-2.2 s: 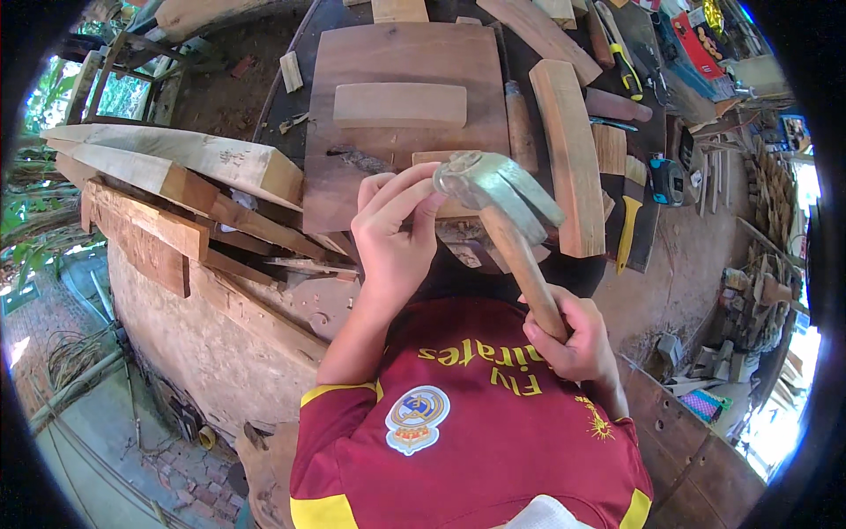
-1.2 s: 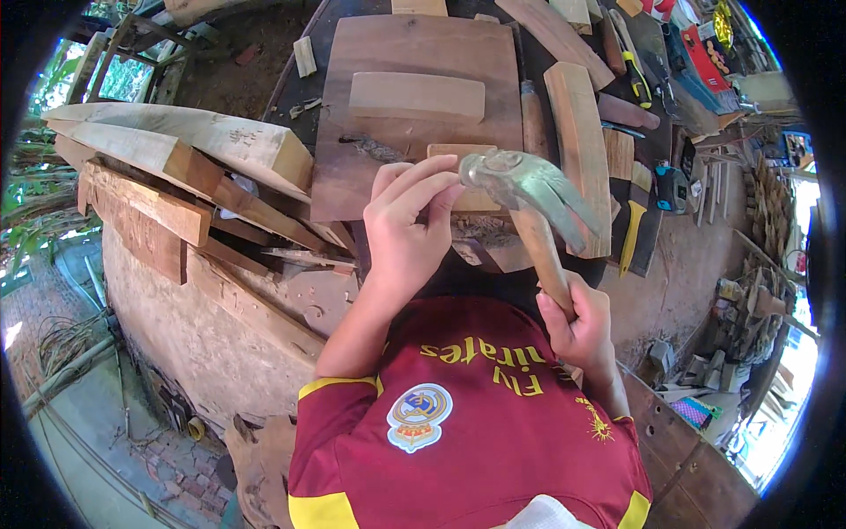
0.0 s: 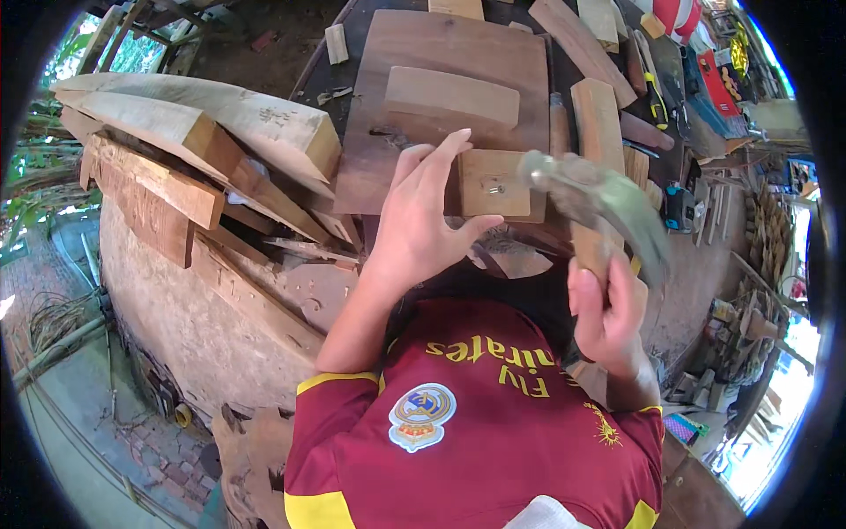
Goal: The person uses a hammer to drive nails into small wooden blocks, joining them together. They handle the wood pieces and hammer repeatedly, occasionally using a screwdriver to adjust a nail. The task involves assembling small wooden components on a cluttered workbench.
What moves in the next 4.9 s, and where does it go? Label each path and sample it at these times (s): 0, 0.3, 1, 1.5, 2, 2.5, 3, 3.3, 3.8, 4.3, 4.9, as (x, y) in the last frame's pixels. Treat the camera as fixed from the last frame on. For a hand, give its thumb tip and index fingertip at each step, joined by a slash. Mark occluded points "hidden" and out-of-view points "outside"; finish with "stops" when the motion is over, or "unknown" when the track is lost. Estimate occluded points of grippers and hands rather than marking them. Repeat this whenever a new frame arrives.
claw hammer with wooden handle: (592, 238) (583, 254) (605, 264) (585, 195) (564, 118) stops
long screwdriver with yellow and black handle: (650, 78) (650, 78) (650, 78) (650, 78) (650, 78) (636, 72) (694, 104) (709, 182) (650, 193) (659, 237) (662, 199)
small square wooden block: (494, 184) (491, 181) (502, 182) (494, 184) (466, 173) (474, 178) (526, 211) (535, 209) (492, 177) (506, 180) (513, 180)
left hand: (489, 221)/(467, 129) (491, 222)/(470, 133) (499, 223)/(481, 137) (481, 219)/(471, 140) (466, 215)/(450, 137) (483, 220)/(484, 175) (542, 228)/(538, 199) (549, 227)/(547, 199) (497, 205)/(499, 152) (502, 210)/(497, 149) (519, 212)/(509, 150)
right hand: (570, 272)/(572, 244) (565, 289)/(575, 250) (570, 288)/(576, 257) (576, 202)/(573, 181) (541, 118)/(569, 81) (634, 99)/(645, 109) (712, 148)/(694, 142) (708, 248)/(699, 224) (709, 291)/(693, 257) (733, 319)/(738, 287) (723, 258)/(740, 211)

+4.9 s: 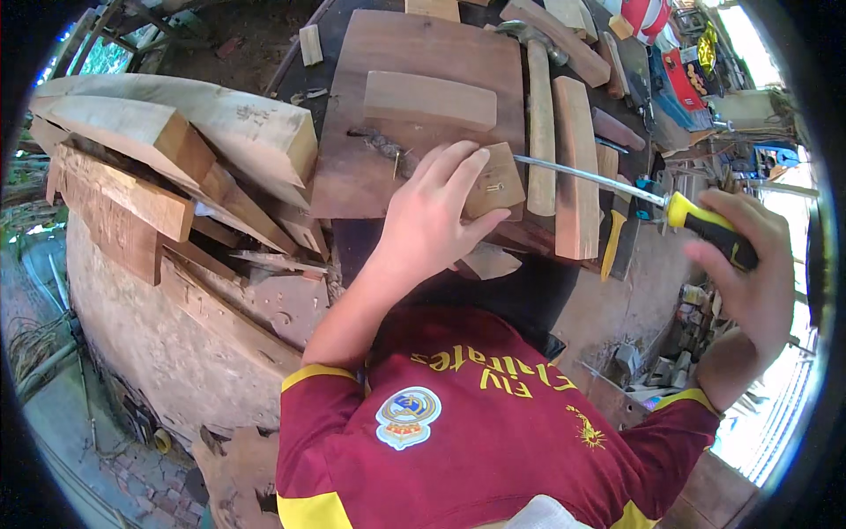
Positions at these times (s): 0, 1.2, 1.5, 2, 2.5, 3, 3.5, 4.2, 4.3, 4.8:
long screwdriver with yellow and black handle: (641, 194) (553, 246) (534, 248) (477, 234) (453, 234) (447, 229) (449, 232) stops
small square wooden block: (492, 181) (399, 219) (351, 174) (301, 145) (306, 146) stops
brass screw: (496, 188) (384, 186) (357, 187) (318, 171) (326, 171) (330, 169) (320, 163) stops
left hand: (498, 213)/(489, 151) (393, 214)/(365, 155) (336, 183)/(319, 134) (301, 179)/(295, 151) (316, 181)/(302, 147) stops
right hand: (702, 247)/(716, 202) (567, 301)/(571, 285) (540, 303)/(543, 287) (506, 290)/(511, 276) (506, 276)/(521, 255) (505, 274)/(521, 253) (507, 277)/(524, 256) (517, 275)/(537, 257) stops

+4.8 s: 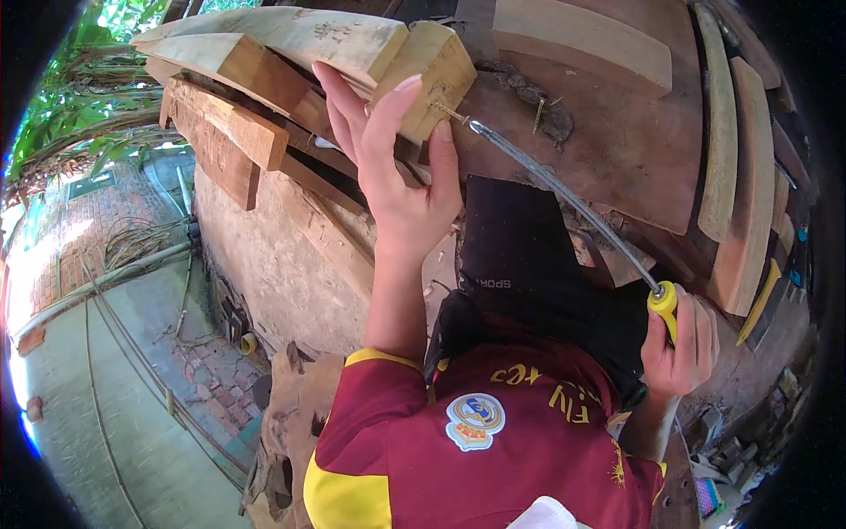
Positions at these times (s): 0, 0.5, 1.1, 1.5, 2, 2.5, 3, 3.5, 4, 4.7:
long screwdriver with yellow and black handle: (600, 226) (599, 226) (600, 232) (601, 230) (599, 231) (599, 232) (601, 233) (598, 237) (587, 245) (589, 237)
small square wooden block: (430, 78) (429, 78) (431, 77) (431, 77) (431, 77) (431, 78) (431, 78) (429, 78) (429, 79) (411, 80)
brass screw: (453, 114) (454, 117) (457, 119) (458, 117) (459, 119) (459, 118) (455, 120) (446, 120) (451, 127) (432, 104)
right hand: (656, 301)/(684, 285) (656, 298)/(685, 285) (652, 303)/(680, 286) (651, 302)/(680, 287) (650, 302)/(677, 288) (648, 304)/(676, 287) (657, 309)/(687, 293) (658, 310)/(687, 291) (648, 340)/(648, 337) (648, 341)/(667, 318)

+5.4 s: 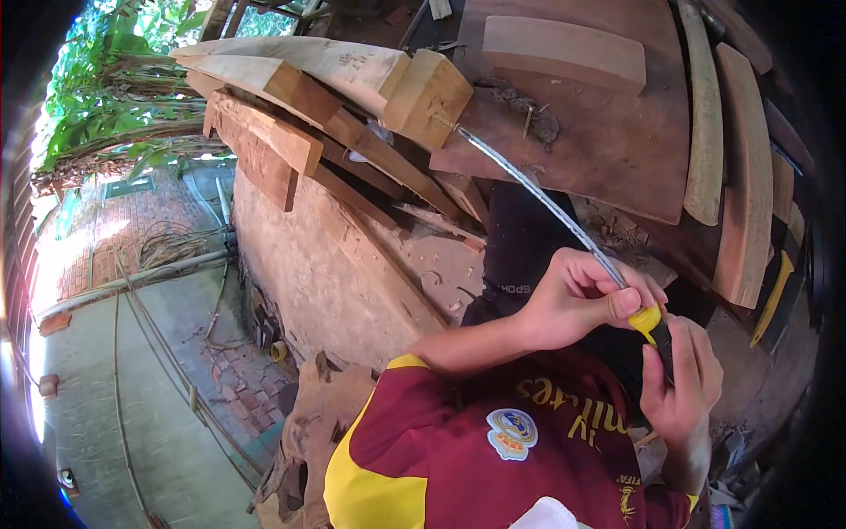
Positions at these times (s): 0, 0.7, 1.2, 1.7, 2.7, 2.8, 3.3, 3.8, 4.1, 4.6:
long screwdriver with yellow and black handle: (580, 234) (587, 229) (595, 242) (589, 240) (600, 239) (598, 244) (597, 251) (597, 244) stops
brass screw: (446, 122) (452, 117) (458, 134) (458, 129) (468, 133) (467, 137) (470, 144) (464, 136) (477, 147) (471, 137)
left hand: (637, 307)/(641, 310) (640, 333)/(661, 293) (641, 335)/(666, 301) (638, 317)/(649, 317) (653, 316)/(661, 310) (653, 320)/(660, 313) (646, 331)/(661, 318) (647, 318)/(652, 316) (648, 328)/(655, 323) (650, 314)/(657, 311)
right hand: (650, 345)/(672, 315) (652, 335)/(676, 307) (674, 344)/(674, 320) (648, 342)/(681, 312) (665, 341)/(691, 310) (664, 343)/(690, 312) (675, 338)/(672, 343) (657, 340)/(688, 313) (656, 350)/(686, 315) (667, 342)/(680, 328)

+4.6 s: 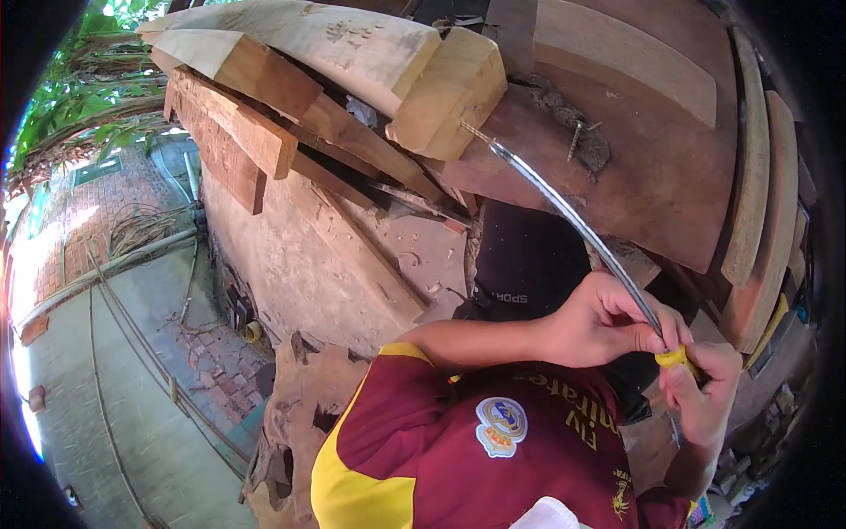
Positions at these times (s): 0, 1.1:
brass screw: (477, 132) (457, 121)
right hand: (667, 372)/(678, 354) (684, 359)/(698, 338)

